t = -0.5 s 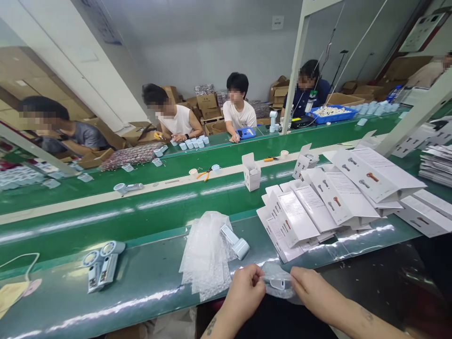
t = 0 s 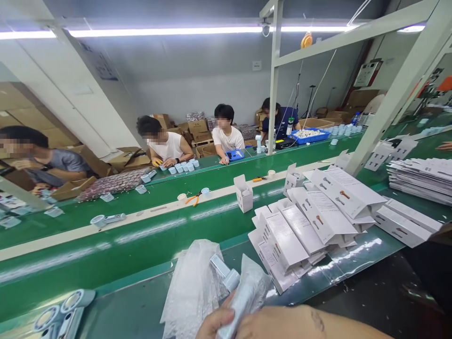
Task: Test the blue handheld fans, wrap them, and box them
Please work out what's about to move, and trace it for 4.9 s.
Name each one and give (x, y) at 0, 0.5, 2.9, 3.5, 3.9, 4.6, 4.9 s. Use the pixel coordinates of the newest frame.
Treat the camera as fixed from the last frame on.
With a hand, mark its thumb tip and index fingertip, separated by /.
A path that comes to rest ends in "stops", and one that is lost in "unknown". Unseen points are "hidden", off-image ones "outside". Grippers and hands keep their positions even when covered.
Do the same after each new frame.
light blue handheld fan: (239, 303) (188, 305) hidden hidden hidden hidden hidden
light blue handheld fan: (73, 315) (73, 315) hidden (105, 326) (192, 296) (189, 306) (147, 334)
bubble wrap bag: (247, 290) (192, 290) hidden hidden hidden hidden hidden
bubble wrap bag: hidden hidden hidden hidden (181, 283) (167, 281) (150, 289)
white fan box: (265, 226) (262, 218) (235, 198) stops
right hand: outside (259, 231)/(261, 227) (177, 257)/(184, 254) (168, 324)/(161, 334) (218, 322)/(210, 311) (218, 287)/(206, 312) (191, 324)/(186, 320)

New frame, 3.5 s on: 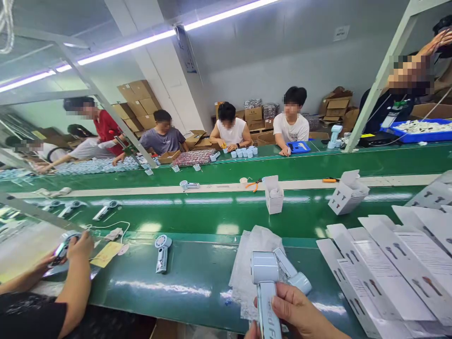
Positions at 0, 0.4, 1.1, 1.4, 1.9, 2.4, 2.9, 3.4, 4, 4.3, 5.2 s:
light blue handheld fan: (266, 294) (324, 304) (315, 310) (286, 317) (289, 322) outside outside (334, 337) (352, 338) (341, 332) (291, 270)
bubble wrap bag: hidden (277, 266) (255, 255) (251, 259) (254, 262) (286, 284) (321, 291) (317, 293) (343, 293) (350, 319) (325, 274)
white fan box: hidden hidden hidden hidden hidden hidden hidden hidden hidden (355, 268) (350, 241)
right hand: (272, 301)/(260, 304) (336, 335)/(310, 311) (308, 286)/(294, 305) (285, 310)/(271, 299) (280, 303)/(275, 279) (301, 316)/(292, 292) (312, 298)/(312, 294) (325, 312)/(325, 317) (338, 321)/(344, 322) (338, 312)/(352, 329) (347, 245)/(342, 236)

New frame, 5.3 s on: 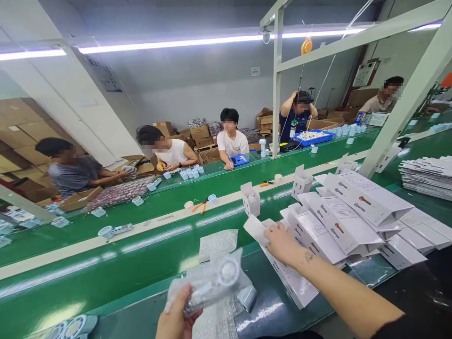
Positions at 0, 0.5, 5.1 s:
light blue handheld fan: (210, 285) (234, 253) hidden
light blue handheld fan: (79, 329) hidden (267, 291)
bubble wrap bag: (210, 284) (232, 252) hidden
white fan box: (263, 235) (252, 258) (215, 219)
left hand: (192, 286)/(190, 283) (229, 251)/(228, 256) (242, 315)/(239, 302)
right hand: (267, 245)/(265, 241) (251, 269)/(250, 242) (267, 280)/(252, 269)

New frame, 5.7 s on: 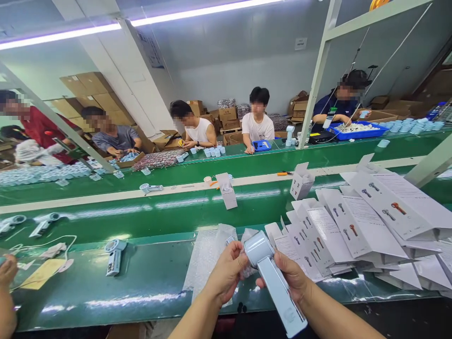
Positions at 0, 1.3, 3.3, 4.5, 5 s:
light blue handheld fan: (274, 281) (274, 302) (229, 256) (270, 248) (263, 235)
bubble wrap bag: (237, 259) (248, 243) (234, 255) (269, 247) (264, 234)
white fan box: hidden (279, 246) (277, 236) (263, 250) (256, 231)
left hand: (250, 257)/(248, 252) (241, 290)/(250, 275) (218, 255)/(217, 250) (268, 250)/(275, 245) (269, 262)/(269, 248)
right hand: (277, 257)/(258, 255) (262, 284)/(258, 269) (276, 244)/(273, 236) (266, 260)/(270, 238) (262, 241)/(266, 223)

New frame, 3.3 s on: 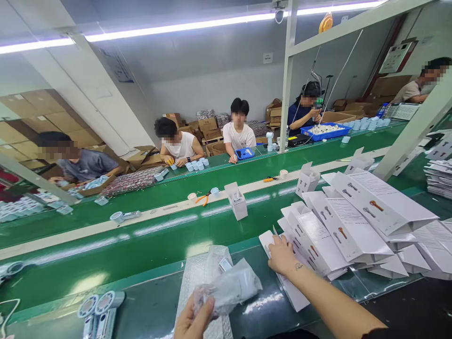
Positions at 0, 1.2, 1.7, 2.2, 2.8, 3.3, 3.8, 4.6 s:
light blue handheld fan: (222, 292) (266, 270) (258, 254) hidden hidden hidden hidden hidden
light blue handheld fan: (107, 313) (107, 313) (107, 313) (107, 313) (103, 325) (202, 316) (248, 308) outside
bubble wrap bag: (227, 289) (266, 268) (258, 253) hidden hidden hidden hidden hidden
bubble wrap bag: hidden hidden hidden hidden hidden hidden (208, 300) (207, 309)
white fan box: (272, 250) (259, 269) (250, 249) (202, 207) (212, 211) stops
left hand: (209, 295)/(207, 286) (265, 274)/(271, 265) (267, 288)/(265, 269) outside (112, 333)/outside unknown
right hand: (272, 260)/(268, 251) (264, 282)/(265, 256) (257, 261)/(259, 239) (193, 214)/(204, 202) (179, 281)/(184, 281) (202, 325)/(200, 320) (254, 326)/(241, 309) outside

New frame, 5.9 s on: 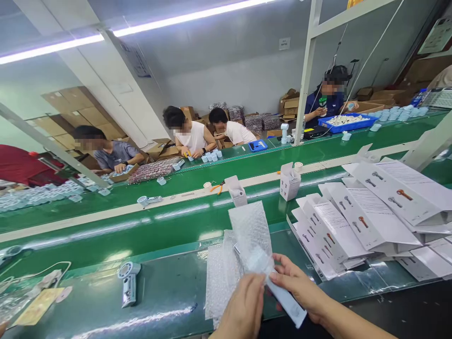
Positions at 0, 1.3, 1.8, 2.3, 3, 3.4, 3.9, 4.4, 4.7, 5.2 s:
light blue handheld fan: (277, 287) (286, 265) hidden hidden (278, 232) (272, 229) (278, 221) (296, 236) (295, 239) (295, 245)
bubble wrap bag: (252, 237) (285, 257) hidden hidden (275, 230) (270, 229) (273, 221) (292, 237) (292, 241) (293, 247)
white fan box: hidden (374, 175) (397, 171) (271, 238) (276, 245) (276, 244) (275, 244) (286, 248) (291, 252) (276, 243)
left hand: (256, 293)/(264, 275) (282, 279)/(277, 249) unknown
right hand: (270, 273)/(267, 260) (287, 256)/(288, 269) (386, 172)/(415, 142) (269, 249)/(264, 223) (277, 258)/(277, 232) (280, 259)/(277, 230) (287, 258)/(280, 231) (289, 258)/(287, 226) (291, 261)/(286, 232) (287, 258)/(287, 233)

